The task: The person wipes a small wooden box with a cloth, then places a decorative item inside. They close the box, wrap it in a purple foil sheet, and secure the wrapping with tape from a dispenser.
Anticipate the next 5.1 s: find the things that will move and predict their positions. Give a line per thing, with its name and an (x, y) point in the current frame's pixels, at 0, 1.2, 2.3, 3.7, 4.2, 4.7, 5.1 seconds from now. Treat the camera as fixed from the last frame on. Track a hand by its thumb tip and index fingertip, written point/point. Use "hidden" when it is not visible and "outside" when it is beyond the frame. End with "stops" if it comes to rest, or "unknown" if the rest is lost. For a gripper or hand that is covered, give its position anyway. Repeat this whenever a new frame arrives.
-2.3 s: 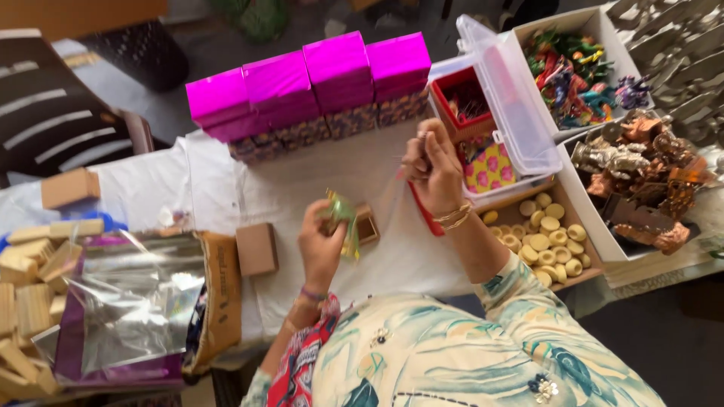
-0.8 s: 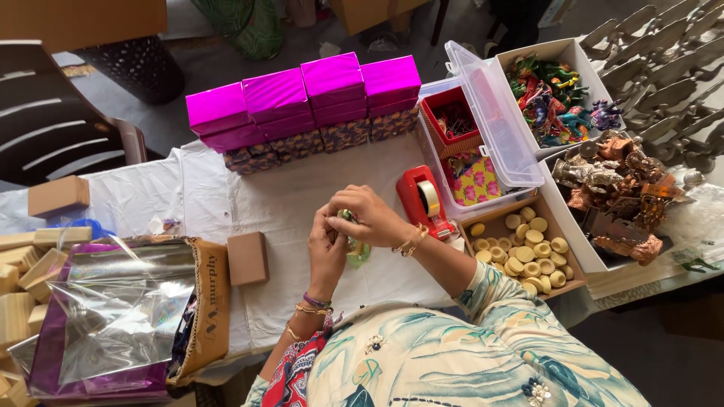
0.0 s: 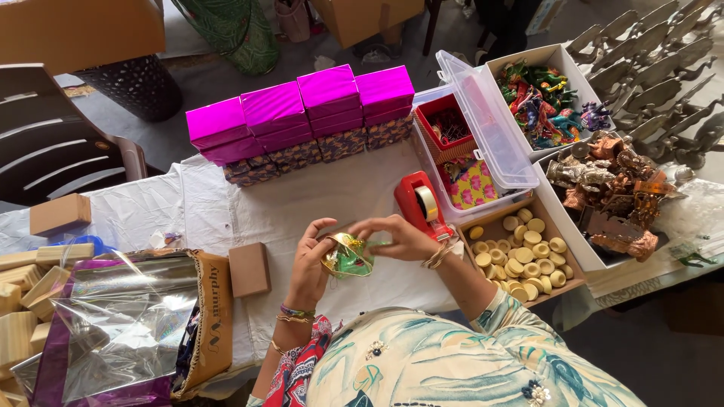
green and gold drawstring pouch: (348, 257) (340, 239) (384, 238) (397, 270) (401, 263) (403, 245) (399, 242)
left hand: (332, 238)/(334, 222) (300, 237)/(313, 224) (307, 245)/(324, 251) (399, 259)/(403, 258) (393, 251)/(400, 256) (399, 261)/(394, 242) (392, 262)/(397, 253)
right hand: (368, 258)/(351, 229) (386, 196)/(379, 198) (449, 206)/(440, 210) (399, 257)/(400, 252) (408, 292)/(402, 279) (404, 246)/(407, 247) (405, 264)/(401, 244)

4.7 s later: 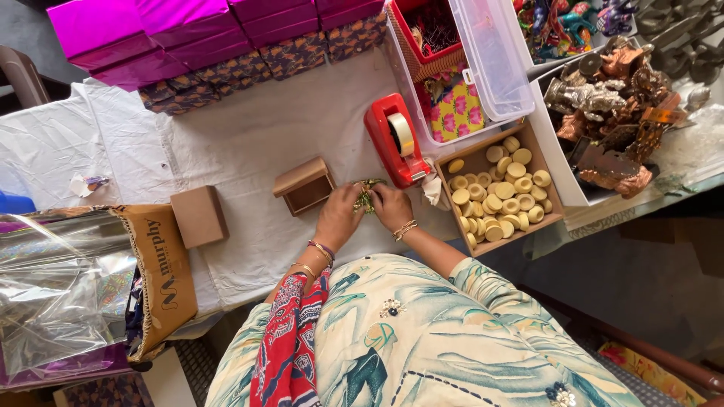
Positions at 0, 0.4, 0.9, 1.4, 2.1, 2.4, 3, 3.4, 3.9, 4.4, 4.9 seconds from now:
green and gold drawstring pouch: (365, 197) (360, 195) (354, 203) (307, 205) (296, 203) (295, 203) (297, 198) (297, 198) (297, 198) (297, 198) hidden
left hand: (363, 208)/(358, 187) (356, 210)/(361, 200) (350, 211)/(345, 188) (307, 206)/(285, 192) (300, 203)/(284, 193) (302, 201)/(284, 194) (314, 222)/(299, 215) (317, 222)/(303, 213) (318, 223)/(304, 202) (290, 210)/(265, 187) (301, 227)/(293, 208)
right hand: (369, 192)/(372, 192) (369, 213)/(365, 192) (364, 208)/(359, 203) (327, 198)/(334, 189) (310, 214)/(305, 187) (316, 212)/(312, 199) (330, 215)/(324, 204) (331, 203)/(331, 196) (320, 220)/(312, 188) (327, 203)/(327, 167) (328, 221)/(316, 198)

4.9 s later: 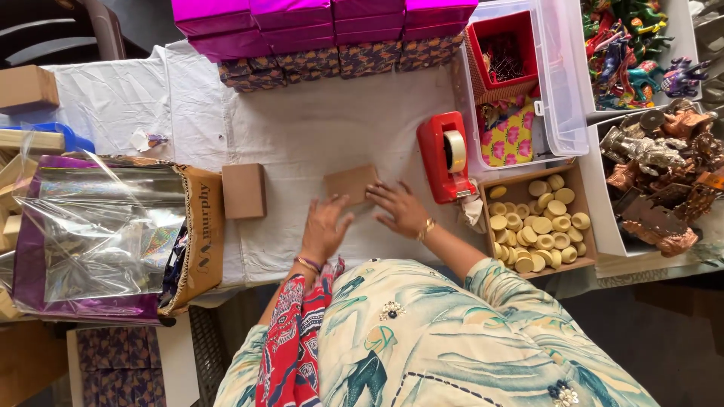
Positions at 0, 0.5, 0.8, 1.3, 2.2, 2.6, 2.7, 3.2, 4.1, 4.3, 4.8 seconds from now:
small brown lidded box: (352, 187) (354, 188) (354, 190) (373, 185) (373, 185) (373, 185) (373, 185) (344, 189) (338, 195) (341, 197) (340, 206)
purple and silver foil sheet: (111, 237) (111, 237) (111, 237) (111, 237) (111, 237) (111, 237) (111, 237) (111, 237) (94, 234) (89, 243) (57, 284)
left hand: (349, 214)/(344, 195) (347, 224)/(348, 201) (345, 229)/(347, 204) (316, 218)/(316, 198) (327, 240)/(330, 220) (325, 247)/(326, 223) (321, 251)/(322, 227) (258, 273)/(258, 253) (144, 220)/(143, 222) (172, 231)/(144, 219) (147, 258)/(140, 249)
right hand: (374, 215)/(368, 190) (363, 221)/(359, 186) (371, 223)/(360, 191) (417, 233)/(419, 223) (513, 216)/(523, 205) (494, 210)/(499, 199) (457, 211)/(458, 200) (370, 208)/(359, 163) (360, 211)/(347, 169) (360, 213)/(345, 171) (359, 218)/(342, 174)

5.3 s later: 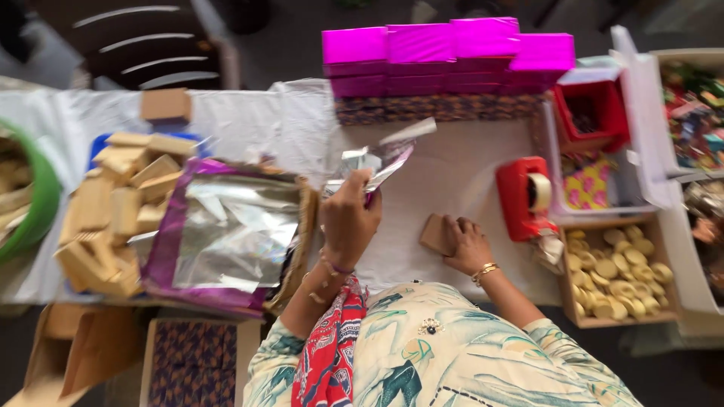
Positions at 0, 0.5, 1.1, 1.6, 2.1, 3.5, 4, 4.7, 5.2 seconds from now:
small brown lidded box: (440, 234) (470, 230) (415, 202) (414, 205) (414, 207) (419, 199) (419, 199) (419, 199) hidden
purple and silver foil sheet: (379, 162) (398, 181) (410, 199) (420, 199) (415, 199) (420, 188) stops
left hand: (378, 190)/(371, 177) (431, 221)/(432, 206) (388, 221)/(385, 201) (391, 273)/(395, 254) (399, 223)/(418, 192) (401, 203)/(396, 198) (398, 207)/(396, 197) (399, 202)/(394, 201) (399, 201)/(394, 200)
right hand: (446, 260)/(447, 216) (461, 262)/(491, 223) (416, 233)/(431, 187) (415, 250)/(420, 212) (426, 265)/(426, 259) (434, 211)/(439, 202) (434, 218)/(442, 194) (439, 207)/(442, 205) (438, 203)/(443, 202)

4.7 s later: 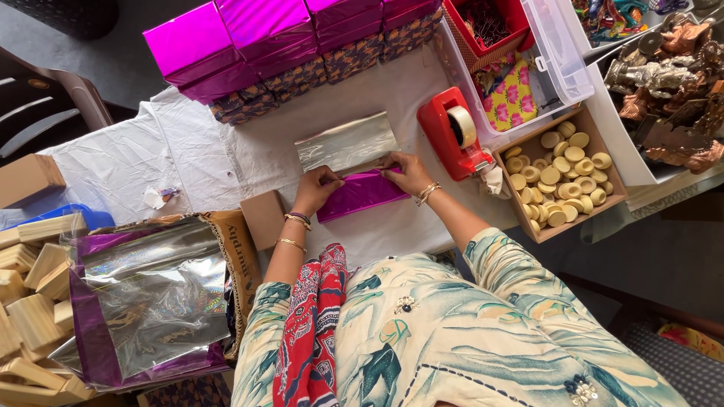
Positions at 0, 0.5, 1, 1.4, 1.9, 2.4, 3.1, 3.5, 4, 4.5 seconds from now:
left hand: (342, 183)/(337, 182) (341, 181)/(336, 182) (371, 214)/(366, 174) (363, 212)/(358, 162) (366, 212)/(355, 167) (363, 216)/(356, 176) (359, 214)/(346, 171) stops
right hand: (383, 172)/(385, 169) (381, 168)/(386, 165) (382, 170)/(384, 165) (375, 215)/(362, 179) (380, 208)/(361, 170) (382, 208)/(362, 166) (439, 158)/(442, 146) (478, 155)/(482, 151) (483, 152)/(495, 143) (480, 168)/(492, 162)

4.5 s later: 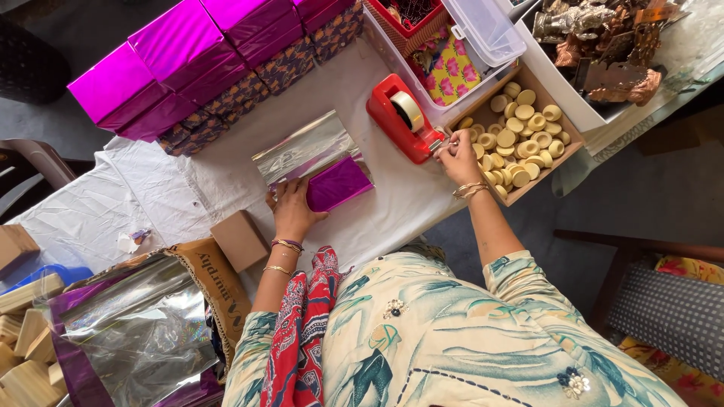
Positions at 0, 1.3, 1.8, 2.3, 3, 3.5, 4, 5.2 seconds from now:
piece of clear tape: (438, 142) (425, 161) (346, 164) (331, 187) (330, 190) (332, 188) hidden hidden
left hand: (329, 218)/(307, 178) (331, 218)/(310, 178) (334, 220)/(312, 179) (334, 217)/(320, 192) (335, 222)/(321, 192) (335, 220)/(321, 193) (334, 217)/(318, 188) (291, 167)/(274, 148)
right hand: (441, 148)/(451, 139) (419, 170)/(420, 167) (353, 166)/(353, 161) (336, 185)/(333, 181) (334, 189)/(332, 185) (336, 189)/(334, 182) (334, 174)/(330, 164) (349, 212)/(331, 178)

